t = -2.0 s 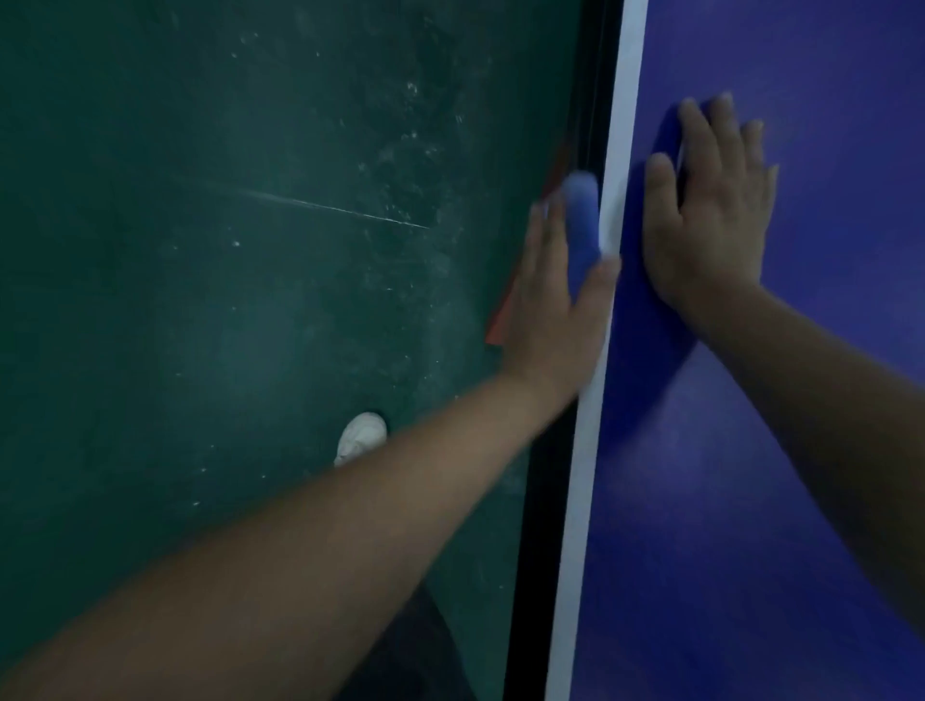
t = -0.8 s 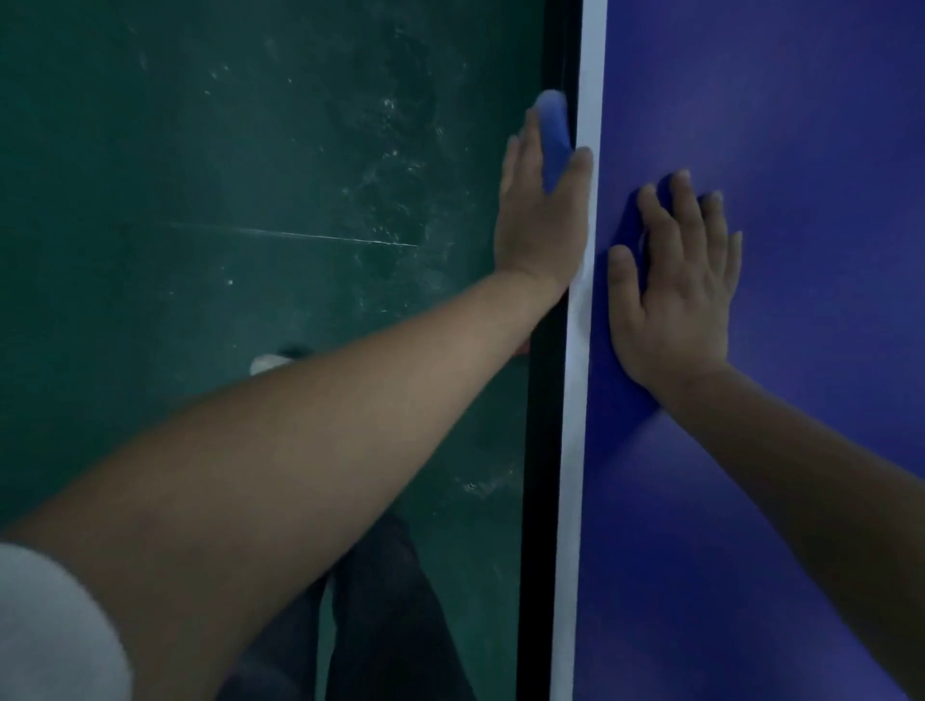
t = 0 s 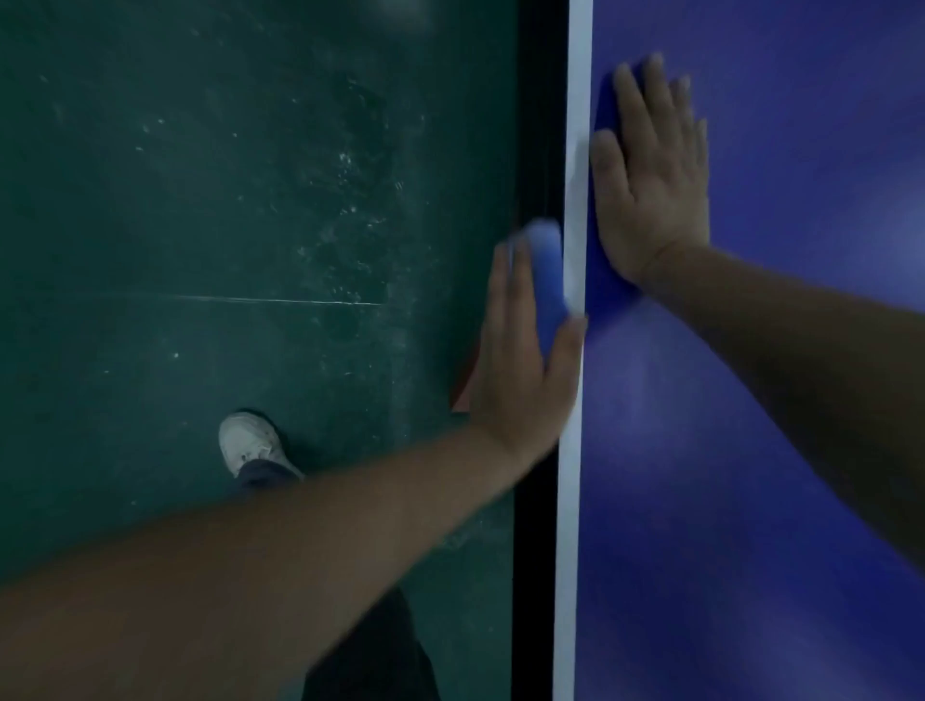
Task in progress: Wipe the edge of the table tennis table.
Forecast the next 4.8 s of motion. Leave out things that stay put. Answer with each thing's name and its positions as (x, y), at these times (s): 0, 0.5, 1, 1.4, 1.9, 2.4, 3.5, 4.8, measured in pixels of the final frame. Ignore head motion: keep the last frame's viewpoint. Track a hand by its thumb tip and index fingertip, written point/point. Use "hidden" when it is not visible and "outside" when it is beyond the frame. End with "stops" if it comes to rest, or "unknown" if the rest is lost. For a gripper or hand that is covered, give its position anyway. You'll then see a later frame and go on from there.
blue cleaning cloth: (546, 293) (551, 26) (550, 63) (545, 216) (549, 7) outside outside outside
left hand: (570, 308)/(520, 243) (571, 38)/outside (571, 67)/(522, 10) (590, 219)/(527, 171) (582, 7)/outside outside outside outside
right hand: (605, 133)/(630, 71) (607, 138)/(626, 76) (607, 144)/(626, 80) (605, 146)/(622, 87) outside outside outside outside

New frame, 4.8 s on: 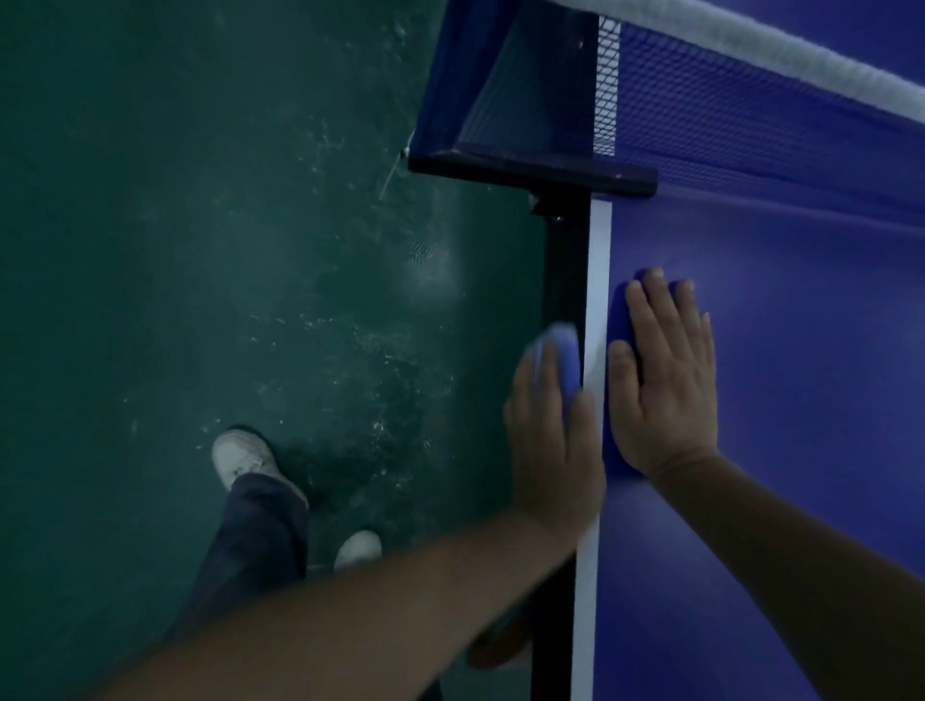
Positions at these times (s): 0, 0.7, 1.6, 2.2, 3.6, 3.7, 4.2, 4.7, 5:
blue cleaning cloth: (562, 376) (547, 320) (316, 28) (544, 51) (563, 2) outside outside outside outside
left hand: (576, 384)/(559, 326) (553, 341)/(547, 300) outside (545, 11)/outside outside outside outside outside outside
right hand: (625, 341)/(642, 282) (625, 337)/(643, 280) outside outside outside outside outside outside outside

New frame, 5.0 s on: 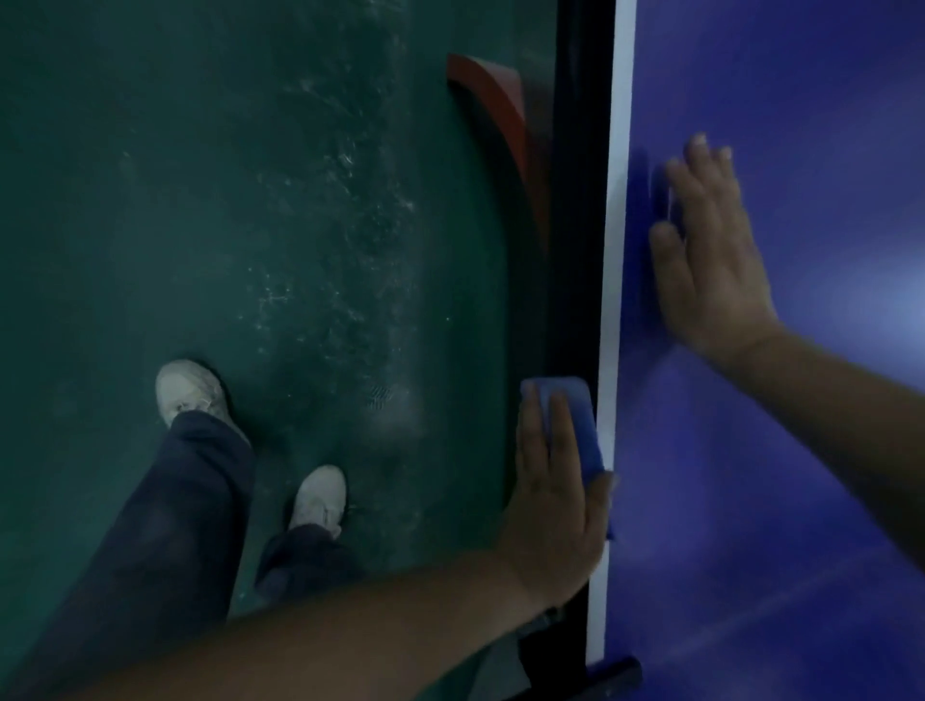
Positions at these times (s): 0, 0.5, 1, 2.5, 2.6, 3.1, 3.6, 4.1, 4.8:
blue cleaning cloth: (575, 438) (582, 330) (590, 174) outside outside outside outside outside outside
left hand: (622, 473)/(549, 394) (624, 350)/(569, 287) (619, 194)/(565, 141) outside outside outside outside outside outside
right hand: (662, 222)/(676, 166) (656, 204)/(673, 151) (652, 208)/(672, 149) outside outside outside outside outside outside

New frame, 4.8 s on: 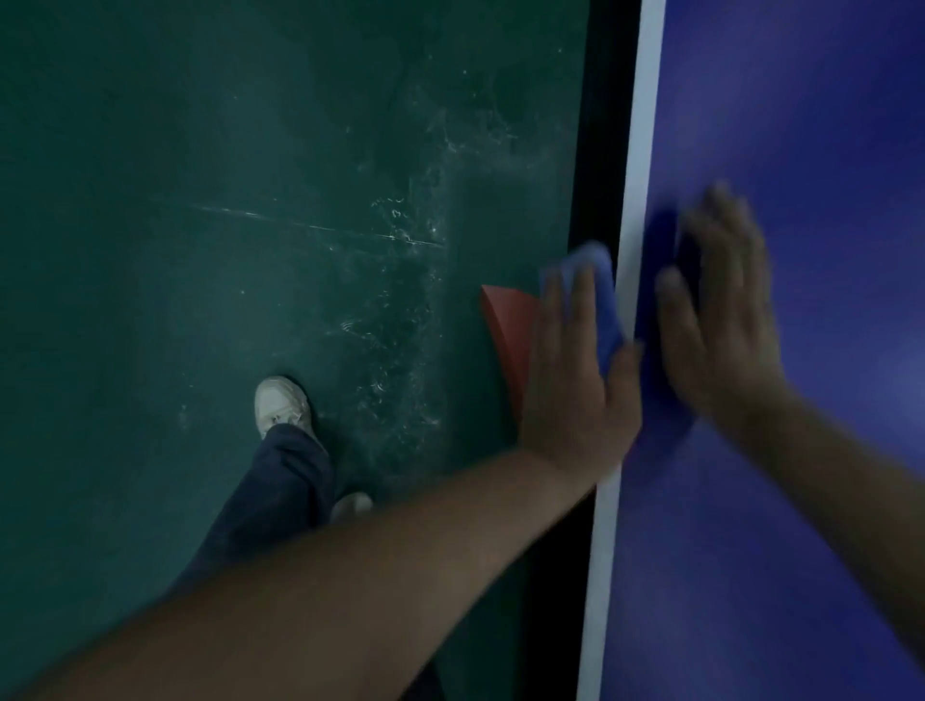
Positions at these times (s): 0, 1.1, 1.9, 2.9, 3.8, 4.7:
blue cleaning cloth: (597, 309) (593, 275) (611, 114) outside outside outside
left hand: (625, 333)/(576, 259) (641, 307)/(588, 226) (658, 132)/(598, 66) outside outside outside
right hand: (675, 264)/(693, 218) (674, 138)/(699, 74) (670, 134)/(691, 76) outside outside outside

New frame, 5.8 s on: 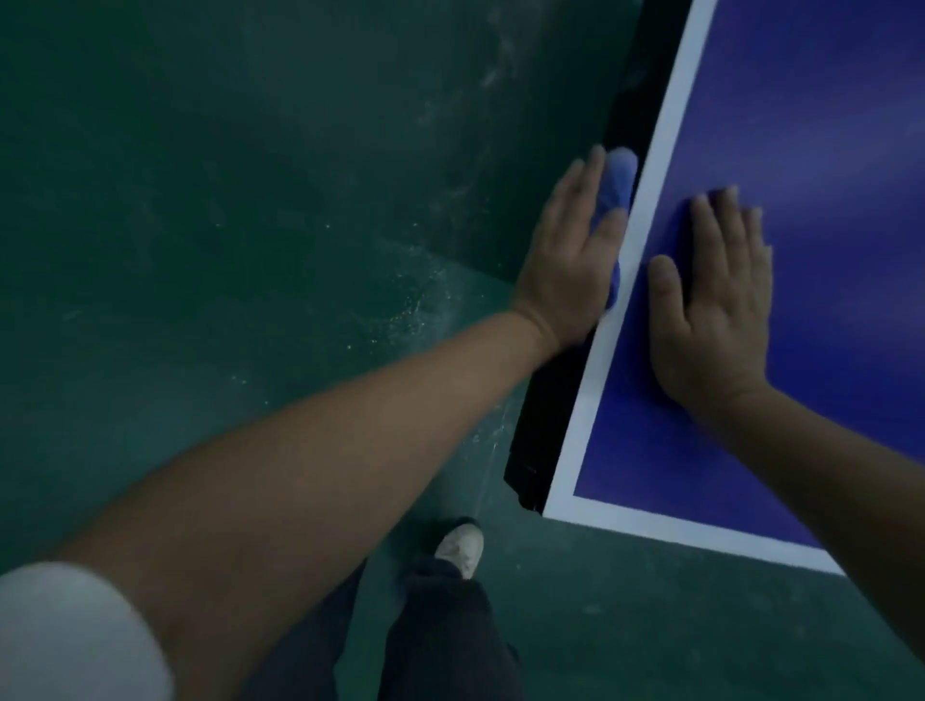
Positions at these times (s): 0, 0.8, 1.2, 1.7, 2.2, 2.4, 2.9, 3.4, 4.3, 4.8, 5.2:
blue cleaning cloth: (614, 210) (559, 409) (639, 146) (629, 158) (606, 264) (665, 65) (673, 9) (657, 57) outside outside outside
left hand: (611, 198)/(583, 173) (582, 418)/(546, 339) (652, 156)/(607, 100) (647, 160)/(598, 112) (633, 277)/(592, 205) (685, 69)/(644, 12) (702, 9)/outside (697, 55)/outside outside outside outside
right hand: (665, 260)/(706, 198) (667, 255)/(710, 194) (666, 255)/(709, 195) (665, 258)/(705, 199) (662, 254)/(698, 199) (705, 122)/(720, 95) outside outside outside outside outside

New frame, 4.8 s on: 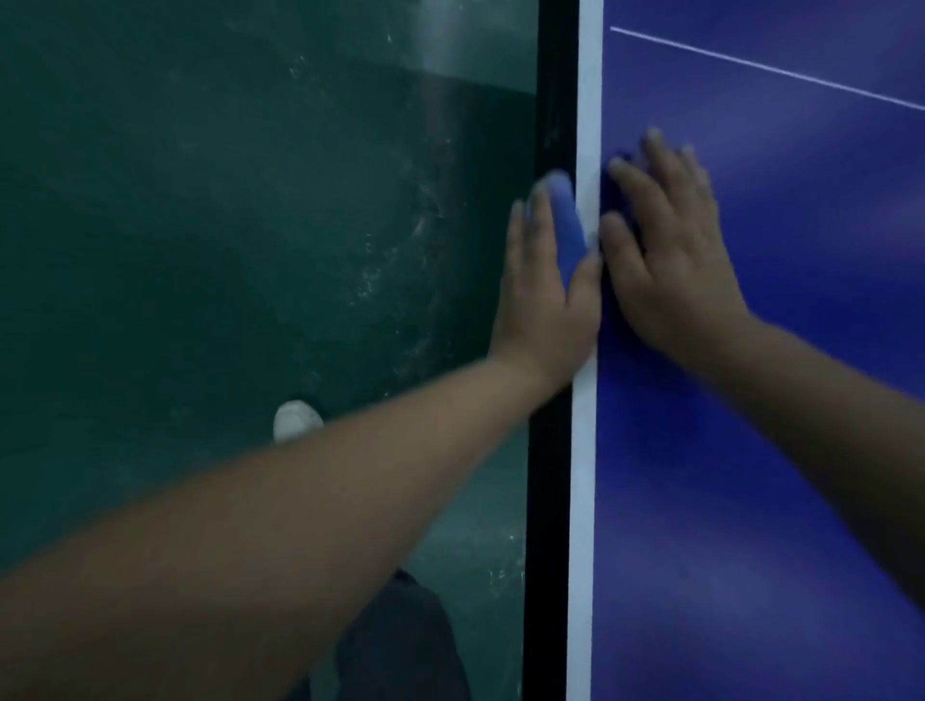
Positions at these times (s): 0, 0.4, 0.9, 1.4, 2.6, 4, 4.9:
blue cleaning cloth: (565, 236) (561, 276) (568, 30) outside outside outside outside
left hand: (590, 247)/(538, 188) (584, 284)/(534, 224) (587, 35)/outside outside outside outside outside
right hand: (617, 213)/(623, 162) (619, 89)/(631, 29) (625, 93)/(649, 31) (624, 97)/(647, 36) outside outside outside

